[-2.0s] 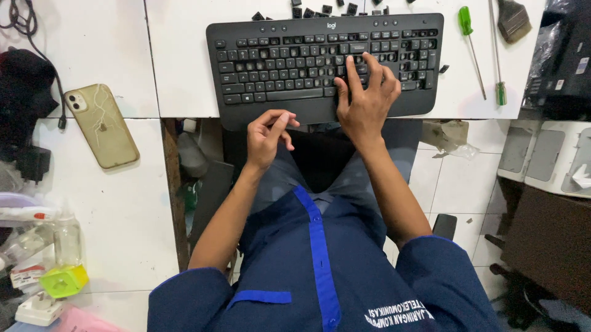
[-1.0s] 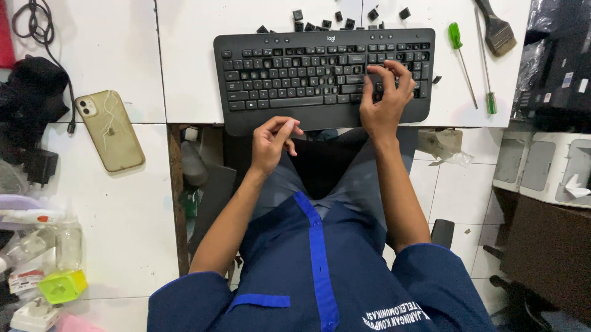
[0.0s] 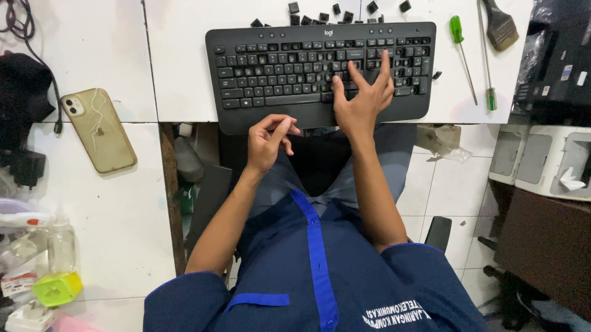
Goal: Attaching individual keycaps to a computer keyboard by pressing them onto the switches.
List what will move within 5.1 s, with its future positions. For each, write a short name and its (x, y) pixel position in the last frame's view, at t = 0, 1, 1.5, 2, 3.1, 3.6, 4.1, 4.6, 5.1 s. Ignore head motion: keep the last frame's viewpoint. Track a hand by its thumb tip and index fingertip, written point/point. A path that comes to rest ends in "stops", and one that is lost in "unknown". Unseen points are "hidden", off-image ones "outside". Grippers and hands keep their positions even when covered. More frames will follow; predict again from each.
right hand: (337, 79)/(345, 66) (363, 67)/(367, 70) (353, 73)/(351, 69) (336, 74)/(333, 60) (337, 64)/(338, 62) (348, 60)/(339, 60) (334, 70)/(333, 61) (326, 69)/(326, 64) (337, 71)/(323, 60)

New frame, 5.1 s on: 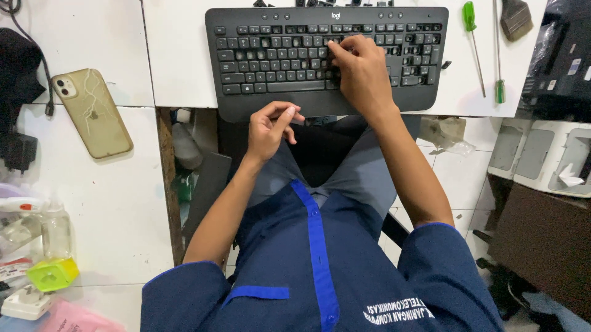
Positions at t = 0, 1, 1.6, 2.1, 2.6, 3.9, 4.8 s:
right hand: (343, 57)/(329, 46) (330, 53)/(329, 52) (363, 74)/(356, 58) (350, 72)/(352, 61) (347, 57)/(343, 44) (352, 58)/(343, 55) (334, 69)/(344, 53)

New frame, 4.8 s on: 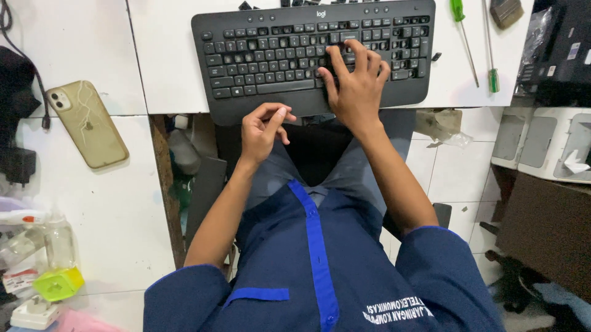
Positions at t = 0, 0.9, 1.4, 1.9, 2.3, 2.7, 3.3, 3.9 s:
right hand: (323, 67)/(332, 51) (312, 70)/(330, 46) (331, 59)/(340, 52) (325, 59)/(336, 50) (321, 62)/(335, 52) (328, 53)/(335, 49) (330, 56)/(337, 47) (325, 54)/(338, 48)

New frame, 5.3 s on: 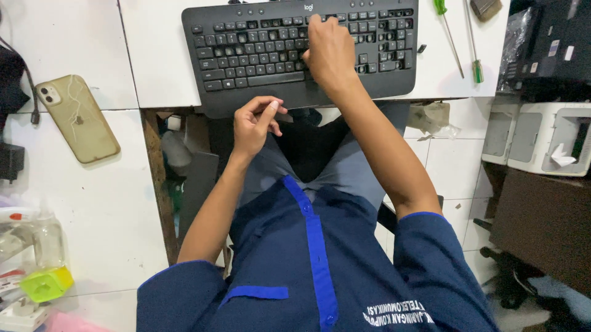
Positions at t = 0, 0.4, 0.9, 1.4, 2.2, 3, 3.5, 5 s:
black keycap: hidden hidden hidden hidden (332, 80) (297, 125) (296, 122) (365, 40)
left hand: (275, 106)/(282, 103) (276, 106)/(282, 104) (276, 107)/(282, 104) (277, 106)/(284, 106) (274, 109)/(279, 104) (298, 129)/(296, 110) (300, 126)/(296, 112) (294, 120)/(299, 111)
right hand: (312, 50)/(319, 34) (327, 41)/(330, 35) outside outside (341, 79)/(321, 63) (300, 116)/(294, 118) (302, 123)/(293, 110) (370, 48)/(363, 36)

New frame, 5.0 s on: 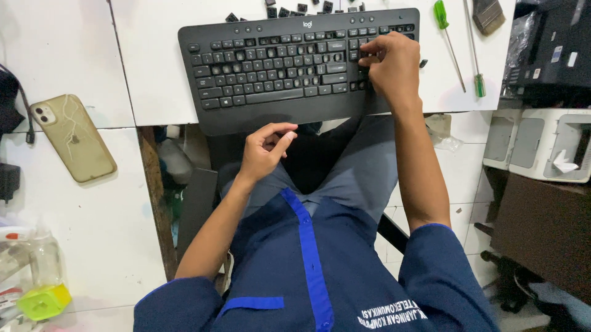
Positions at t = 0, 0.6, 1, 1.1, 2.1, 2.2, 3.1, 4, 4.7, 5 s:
black keycap: hidden hidden hidden hidden hidden hidden (377, 35) (307, 120) (291, 120) (293, 124)
left hand: (292, 137)/(297, 128) (291, 136)/(296, 128) (291, 136)/(295, 127) (291, 135)/(295, 127) (291, 134)/(296, 128) (290, 134)/(295, 128) (288, 133)/(294, 127) (305, 121)/(307, 109) (299, 127)/(294, 111) (300, 132)/(297, 117)
right hand: (369, 62)/(362, 51) (379, 51)/(363, 50) (378, 51)/(364, 50) (389, 55)/(364, 52) (375, 52)/(371, 54) (370, 51)/(371, 51) (388, 39)/(384, 20) (311, 121)/(311, 109) (300, 122)/(291, 116) (302, 124)/(292, 124)

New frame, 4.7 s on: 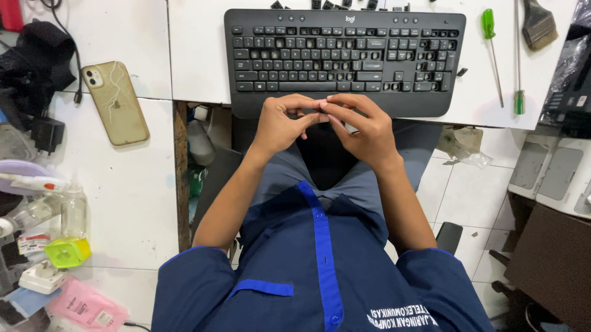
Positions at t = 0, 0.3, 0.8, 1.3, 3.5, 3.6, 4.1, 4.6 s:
black keycap: (322, 108) (322, 113) (356, 116) (422, 67) hidden hidden hidden hidden
black keycap: hidden hidden hidden hidden hidden outside (362, 110) (345, 111)
left hand: (327, 117)/(325, 101) (328, 123)/(326, 108) (347, 126)/(352, 105) (323, 104)/(328, 102) outside outside (357, 102)/(363, 93) (340, 109)/(342, 96)
right hand: (329, 112)/(323, 104) (331, 114)/(322, 112) (365, 120)/(360, 112) (434, 71)/(418, 62) (400, 98)/(405, 87) (394, 99)/(399, 88) (358, 115)/(373, 100) (345, 115)/(347, 102)

